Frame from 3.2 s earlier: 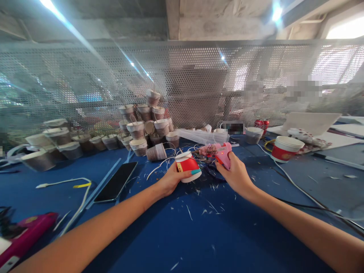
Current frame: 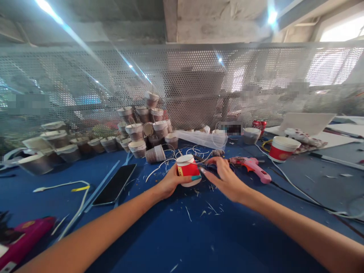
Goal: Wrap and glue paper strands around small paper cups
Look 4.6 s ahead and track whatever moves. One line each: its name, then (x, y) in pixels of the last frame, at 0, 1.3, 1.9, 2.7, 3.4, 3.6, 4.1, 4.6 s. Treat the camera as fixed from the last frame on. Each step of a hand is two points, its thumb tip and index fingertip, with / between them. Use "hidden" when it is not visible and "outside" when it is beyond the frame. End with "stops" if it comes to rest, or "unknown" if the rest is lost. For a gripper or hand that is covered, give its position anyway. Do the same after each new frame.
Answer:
red and white paper cup: (188, 171) (191, 174) (193, 176) (194, 177) (188, 168) (188, 168) (189, 170) (190, 167)
brown paper strand: (201, 161) (202, 172) (205, 158) (203, 159) (205, 162) (206, 163) (205, 166) (203, 162)
left hand: (194, 179)/(192, 163) (195, 184)/(193, 165) (195, 186)/(196, 169) (193, 187)/(198, 170) (189, 173)/(191, 162) (190, 172)/(192, 162) (191, 175)/(193, 162) (190, 173)/(191, 159)
right hand: (208, 170)/(209, 163) (203, 175)/(210, 179) (208, 160)/(211, 172) (206, 162)/(212, 172) (223, 163)/(221, 164) (223, 163)/(222, 164) (215, 166)/(213, 165) (221, 160)/(210, 172)

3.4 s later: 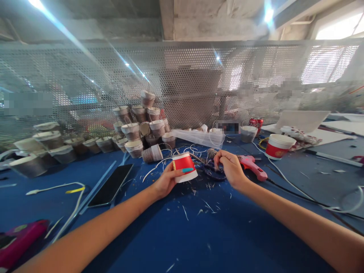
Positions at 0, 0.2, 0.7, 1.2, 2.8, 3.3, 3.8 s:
pink hot glue gun: (249, 162) (249, 162) (249, 162) (249, 162) hidden hidden (229, 149)
left hand: (186, 172)/(188, 161) (186, 172)/(188, 161) (187, 174)/(190, 161) (187, 172)/(188, 158) (184, 167)/(183, 154) (186, 173)/(186, 158) (185, 172)/(185, 159)
right hand: (220, 162)/(218, 163) (219, 162)/(218, 163) (212, 165)/(210, 164) (217, 159)/(206, 171) (229, 156)/(236, 153) unknown

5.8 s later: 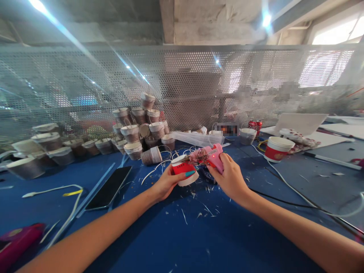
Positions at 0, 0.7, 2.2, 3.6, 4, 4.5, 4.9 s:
pink hot glue gun: (211, 155) (213, 154) (215, 154) hidden (237, 158) (244, 163) (244, 163)
brown paper strand: (196, 159) (196, 159) (196, 159) (196, 159) (196, 159) (198, 166) (197, 174)

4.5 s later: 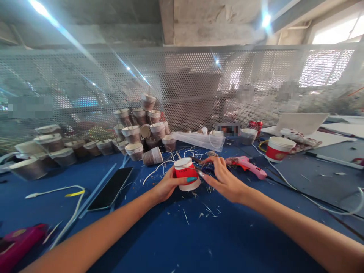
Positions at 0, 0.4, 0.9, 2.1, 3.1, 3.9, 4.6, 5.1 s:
red and white paper cup: (187, 174) (187, 175) (189, 176) (191, 179) (193, 183) (186, 178) (180, 169) (177, 173)
brown paper strand: (200, 167) (199, 174) (202, 161) (203, 163) (199, 159) (200, 158) (197, 161) (197, 145)
left hand: (191, 180)/(191, 165) (190, 181)/(191, 166) (193, 183)/(192, 167) (193, 187)/(195, 171) (193, 191)/(199, 176) (188, 186)/(193, 170) (180, 173)/(186, 162) (171, 179)/(185, 166)
right hand: (207, 173)/(206, 165) (202, 177)/(207, 180) (209, 162)/(212, 170) (208, 160)/(212, 168) (204, 163)/(208, 171) (207, 162)/(205, 168) (205, 169)/(205, 166) (198, 133)/(202, 140)

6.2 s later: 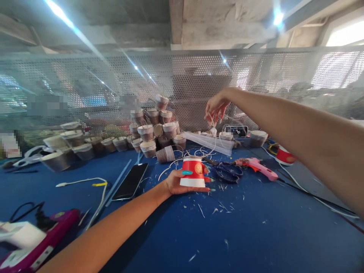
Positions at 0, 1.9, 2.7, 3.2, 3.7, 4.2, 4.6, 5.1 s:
red and white paper cup: (193, 172) (198, 167) (199, 169) stops
pink hot glue gun: (255, 164) (239, 150) (235, 154) stops
left hand: (187, 174)/(202, 166) (198, 174)/(202, 162) (201, 177)/(203, 162) stops
right hand: (206, 113)/(213, 118) (233, 157)/(241, 157) (231, 164)/(243, 161) (231, 165)/(242, 162) stops

